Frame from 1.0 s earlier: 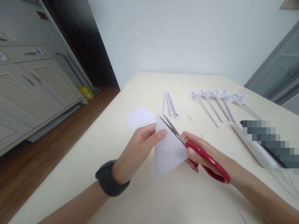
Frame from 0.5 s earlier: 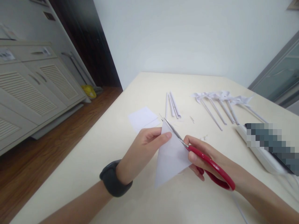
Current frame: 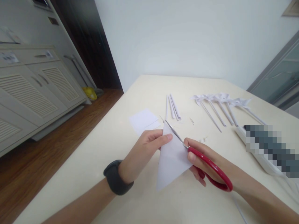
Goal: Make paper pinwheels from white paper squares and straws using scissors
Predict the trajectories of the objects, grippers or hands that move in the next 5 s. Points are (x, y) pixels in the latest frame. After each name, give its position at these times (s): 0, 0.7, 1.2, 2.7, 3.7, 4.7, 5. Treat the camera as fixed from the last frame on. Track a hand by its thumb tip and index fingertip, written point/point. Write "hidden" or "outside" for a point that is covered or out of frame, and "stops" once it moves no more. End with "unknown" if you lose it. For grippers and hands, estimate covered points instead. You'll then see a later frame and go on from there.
red-handled scissors: (195, 154) (194, 146) (196, 141) (206, 129) (204, 130) (198, 135) (195, 136)
creased white paper square: (172, 157) (174, 163) (174, 194) (182, 161) (176, 143) (172, 140) (172, 140)
left hand: (174, 134)/(178, 146) (178, 140)/(176, 154) (187, 169)/(170, 173) (188, 188)/(190, 143) (175, 135)/(186, 142) (173, 139)/(173, 130) (173, 139)/(173, 131)
right hand: (187, 156)/(188, 159) (187, 149)/(194, 157) (187, 160)/(194, 147) (197, 141)/(202, 137) (195, 141)/(198, 138) (191, 142)/(196, 140) (192, 147)/(194, 142)

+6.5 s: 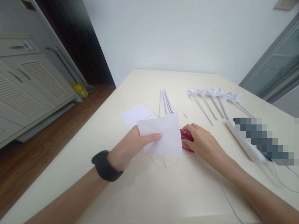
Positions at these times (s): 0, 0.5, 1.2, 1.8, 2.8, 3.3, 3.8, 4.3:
creased white paper square: (163, 135) (164, 135) (169, 143) (169, 141) (169, 138) (167, 140) (165, 136) (167, 141)
left hand: (163, 134)/(164, 124) (163, 135)/(164, 125) (169, 139)/(170, 133) (169, 139)/(172, 131) (169, 133)/(173, 132) (169, 133)/(174, 132) (160, 125)/(167, 119) (168, 139)/(173, 129)
right hand: (187, 139)/(184, 135) (185, 139)/(183, 136) (172, 142)/(169, 132) (176, 140)/(172, 132) (177, 141)/(173, 136) (179, 143)/(170, 140) (180, 146)/(167, 129) (176, 144)/(172, 132)

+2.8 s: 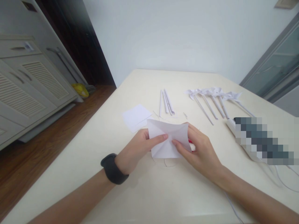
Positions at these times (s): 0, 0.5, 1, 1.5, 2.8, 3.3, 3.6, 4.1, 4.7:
creased white paper square: (169, 138) (167, 139) (165, 136) (167, 140) (176, 142) (175, 143) (176, 145) (179, 156) (180, 159)
left hand: (169, 133)/(173, 132) (169, 133)/(174, 132) (160, 125)/(167, 119) (169, 139)/(173, 129) (172, 160)/(174, 155) (172, 156)/(172, 155) (169, 154)/(169, 151) (170, 163)/(172, 159) (169, 168)/(175, 164)
right hand: (177, 141)/(173, 136) (179, 143)/(170, 139) (180, 146)/(167, 129) (176, 144)/(172, 132) (174, 149)/(175, 151) (174, 148)/(173, 149) (181, 138)/(184, 143) (175, 145)/(178, 149) (177, 140)/(186, 146)

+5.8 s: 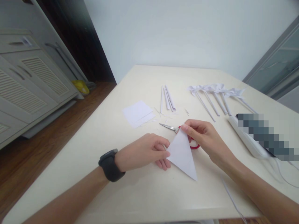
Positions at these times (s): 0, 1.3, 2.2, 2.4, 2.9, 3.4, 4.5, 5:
creased white paper square: (181, 154) (181, 146) (175, 130) (176, 129) (176, 129) (173, 128) (175, 126) (175, 125)
left hand: (172, 155)/(172, 161) (172, 147)/(170, 155) (165, 127)/(166, 132) (165, 126)/(165, 131) (165, 126)/(167, 128) (165, 126)/(159, 125) (165, 127)/(165, 124) (164, 128)/(167, 123)
right hand: (183, 126)/(186, 138) (180, 130)/(180, 143) (182, 128)/(183, 136) (182, 127)/(180, 133) (183, 129)/(181, 132) (183, 129)/(188, 125) (183, 129)/(183, 123) (184, 129)/(184, 121)

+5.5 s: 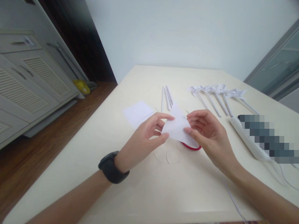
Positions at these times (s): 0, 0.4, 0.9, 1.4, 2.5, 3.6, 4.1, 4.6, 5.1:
creased white paper square: (178, 128) (177, 132) (177, 138) (180, 139) (172, 133) (168, 132) (167, 132) (167, 132) (167, 135)
left hand: (167, 134)/(175, 120) (173, 136)/(177, 116) (175, 136)/(183, 125) (174, 135)/(184, 127) (169, 129)/(175, 130) (166, 124)/(166, 131) stops
right hand: (188, 128)/(191, 118) (187, 131)/(189, 121) (184, 134)/(186, 124) (187, 132)/(188, 124) (181, 135)/(183, 136) (181, 134)/(182, 136) (184, 132)/(181, 138) (184, 131)/(182, 137) (207, 120)/(215, 109)

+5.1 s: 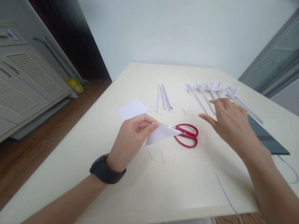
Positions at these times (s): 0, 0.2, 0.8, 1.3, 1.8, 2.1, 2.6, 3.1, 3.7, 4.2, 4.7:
creased white paper square: (160, 133) (160, 134) (164, 140) (164, 142) (164, 140) (164, 141) (171, 160) (172, 160) (172, 158) (176, 156) (174, 151)
left hand: (160, 123)/(159, 129) (160, 124)/(160, 129) (163, 130)/(164, 134) (165, 132)/(166, 136) (166, 131)/(166, 133) (167, 134)/(163, 139) (174, 150)/(172, 154) (174, 150)/(172, 154) (174, 144)/(170, 151) (174, 144)/(175, 153) (173, 141)/(172, 151)
right hand: (201, 117)/(209, 107) (223, 118)/(236, 104) (177, 132)/(174, 134) (172, 137)/(174, 141) (172, 137)/(174, 140) (173, 139)/(174, 141) (171, 143)/(174, 151) (171, 145)/(178, 153) (171, 142)/(184, 151) (176, 138)/(187, 150) (173, 139)/(182, 150)

